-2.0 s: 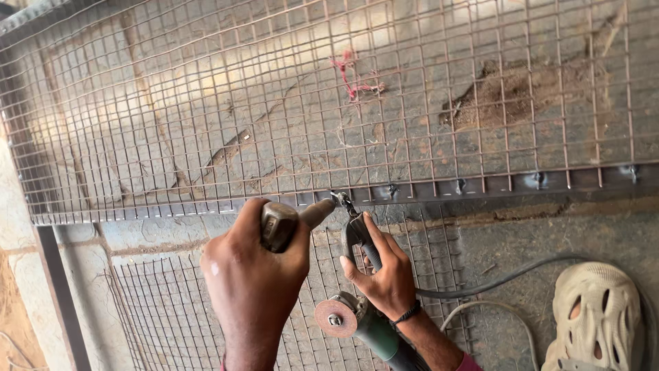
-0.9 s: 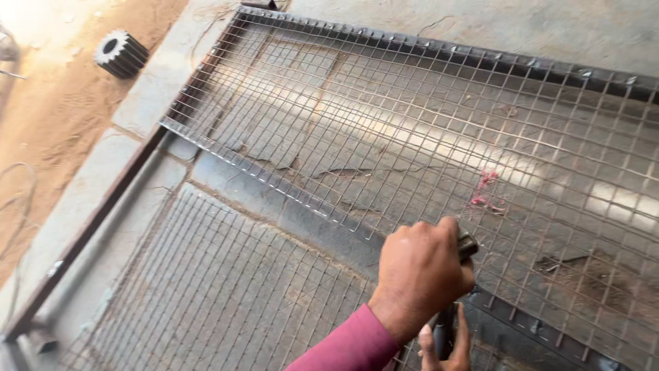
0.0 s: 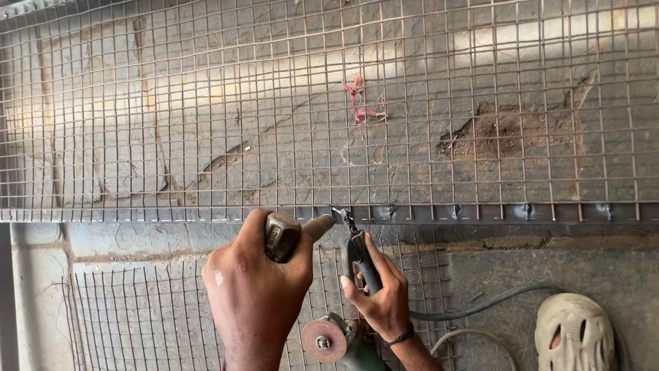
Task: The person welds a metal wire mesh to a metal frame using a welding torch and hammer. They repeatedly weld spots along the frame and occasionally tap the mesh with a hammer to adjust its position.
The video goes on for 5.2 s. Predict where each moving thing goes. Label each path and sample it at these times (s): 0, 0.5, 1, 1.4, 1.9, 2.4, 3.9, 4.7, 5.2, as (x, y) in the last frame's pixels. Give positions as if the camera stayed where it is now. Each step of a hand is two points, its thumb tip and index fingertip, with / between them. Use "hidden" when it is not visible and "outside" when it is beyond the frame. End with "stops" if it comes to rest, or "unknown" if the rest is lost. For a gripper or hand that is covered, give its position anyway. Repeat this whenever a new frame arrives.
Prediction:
left hand: (306, 225)/(283, 241) (308, 229)/(293, 228) (322, 222)/(288, 240) (325, 223)/(289, 229) (321, 218)/(284, 245) (313, 225)/(285, 234) (318, 223)/(296, 228) (324, 221)/(291, 232) (325, 217)/(296, 233)

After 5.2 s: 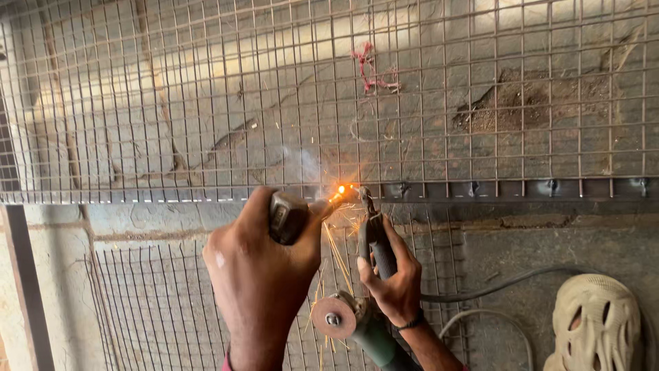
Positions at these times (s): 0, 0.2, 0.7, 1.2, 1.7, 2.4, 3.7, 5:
small sledge hammer with wooden handle: (297, 215) (299, 215) (295, 210) (223, 191) (203, 190) (226, 195) (203, 199) (312, 179)
black welding electrode holder: (376, 240) (375, 243) (380, 238) (383, 235) (372, 243) (346, 237) (505, 244) (504, 249)
left hand: (321, 203)/(291, 219) (324, 200)/(285, 232) (322, 196)/(284, 230) (209, 174)/(201, 178) (187, 176)/(181, 192) (231, 181)/(217, 198) (209, 190)/(189, 203) (218, 121)/(186, 101)
right hand: (358, 261)/(384, 217) (357, 262)/(384, 219) (376, 260)/(389, 219) (379, 259)/(393, 218) (368, 262)/(380, 221) (336, 261)/(354, 214) (508, 268)/(495, 234) (319, 206)/(342, 215)

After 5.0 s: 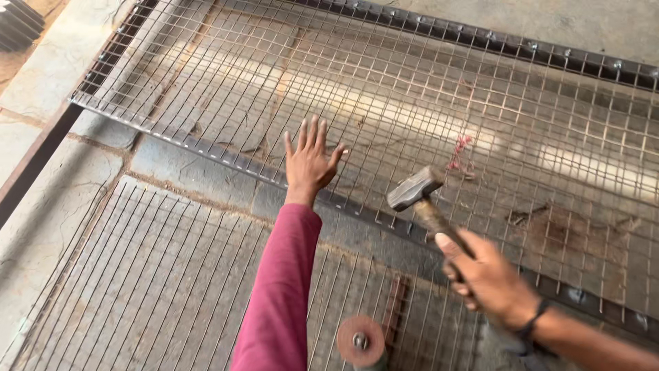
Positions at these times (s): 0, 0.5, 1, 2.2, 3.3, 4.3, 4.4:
small sledge hammer with wooden handle: (432, 218) (398, 218) (414, 229) (395, 233) (370, 211) (423, 201) (406, 210)
left hand: (342, 144)/(321, 118) (334, 151)/(327, 124) (330, 155)/(323, 134) (331, 148)/(323, 123) (328, 156)/(320, 130) stops
right hand: (440, 238)/(435, 253) (398, 231)/(394, 244) (410, 244)/(402, 254) (395, 249)/(393, 264) (360, 225)/(362, 231) (402, 216)/(419, 211) (395, 225)/(413, 219)

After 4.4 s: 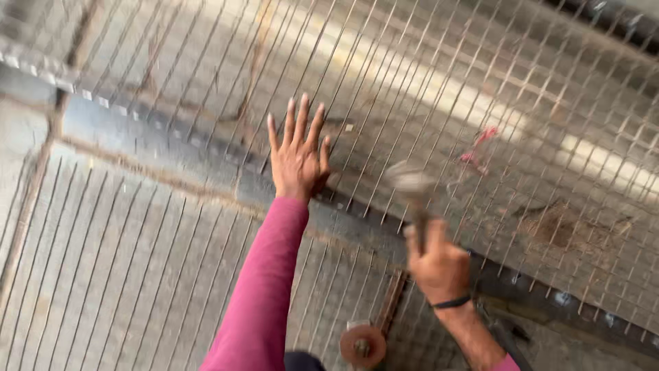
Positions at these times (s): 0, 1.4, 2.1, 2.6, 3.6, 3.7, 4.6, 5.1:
small sledge hammer with wooden handle: (418, 214) (391, 189) (360, 198) (346, 212) (395, 217) (396, 226) (346, 196) (389, 181)
left hand: (325, 141)/(318, 106) (298, 103)/(280, 62) (297, 109)/(281, 67) stops
right hand: (406, 232)/(424, 224) (386, 231)/(386, 235) (356, 225)/(358, 228) (345, 229)/(352, 227) (376, 257)/(380, 234) (371, 245)/(368, 233) (349, 222)/(354, 222) (367, 216)/(366, 212)

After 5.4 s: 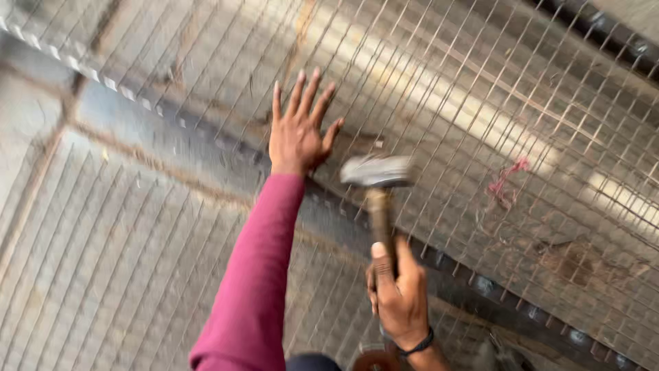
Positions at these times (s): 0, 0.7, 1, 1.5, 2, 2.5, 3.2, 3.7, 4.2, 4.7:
small sledge hammer with wooden handle: (380, 213) (359, 229) (362, 216) (410, 218) (368, 238) (386, 247) (403, 231) (420, 289) (413, 288) outside
left hand: (345, 122)/(335, 83) (345, 120)/(336, 83) (343, 122)/(336, 85) (338, 124)/(331, 87) (337, 122)/(331, 85) (332, 119)/(328, 81) (331, 109)/(326, 75) (334, 105)/(329, 69) (331, 97)/(325, 60) (397, 221)/(380, 193)
right hand: (380, 251)/(379, 251) (357, 259)/(354, 266) (360, 243)/(362, 257) (395, 247)/(390, 244) (364, 263)/(378, 268) (388, 273)/(393, 279) (388, 258)/(405, 256) (427, 329)/(438, 324) (429, 339)/(434, 326) outside

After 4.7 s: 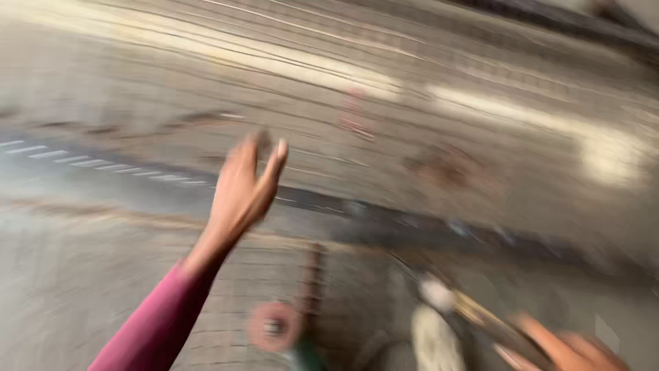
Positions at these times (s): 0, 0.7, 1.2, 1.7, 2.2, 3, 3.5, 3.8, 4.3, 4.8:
small sledge hammer with wooden handle: (476, 313) (285, 270) (208, 194) (224, 181) (215, 174) (215, 204) (215, 207) (194, 185) (193, 197) (210, 199)
black welding electrode holder: (417, 276) (438, 268) (487, 277) (395, 245) (379, 237) (303, 237) (299, 233) (309, 236) (315, 243) (311, 236)
left hand: (275, 158)/(259, 142) (295, 291)/(287, 234) (240, 194)/(211, 170) (232, 179)/(219, 158) (225, 170)/(209, 150) (218, 203)/(205, 216) (212, 205)/(203, 209) (189, 166)/(172, 167) (186, 188)/(170, 178) (207, 192)/(188, 180)
right hand: (489, 325)/(496, 295) (429, 292)/(427, 273) (477, 289)/(472, 263) (367, 278)/(371, 245) (355, 280)/(369, 249) (276, 267)/(287, 244) (268, 255)/(287, 226) (281, 262)/(295, 230) (286, 275)/(302, 238) (281, 266)/(301, 230)

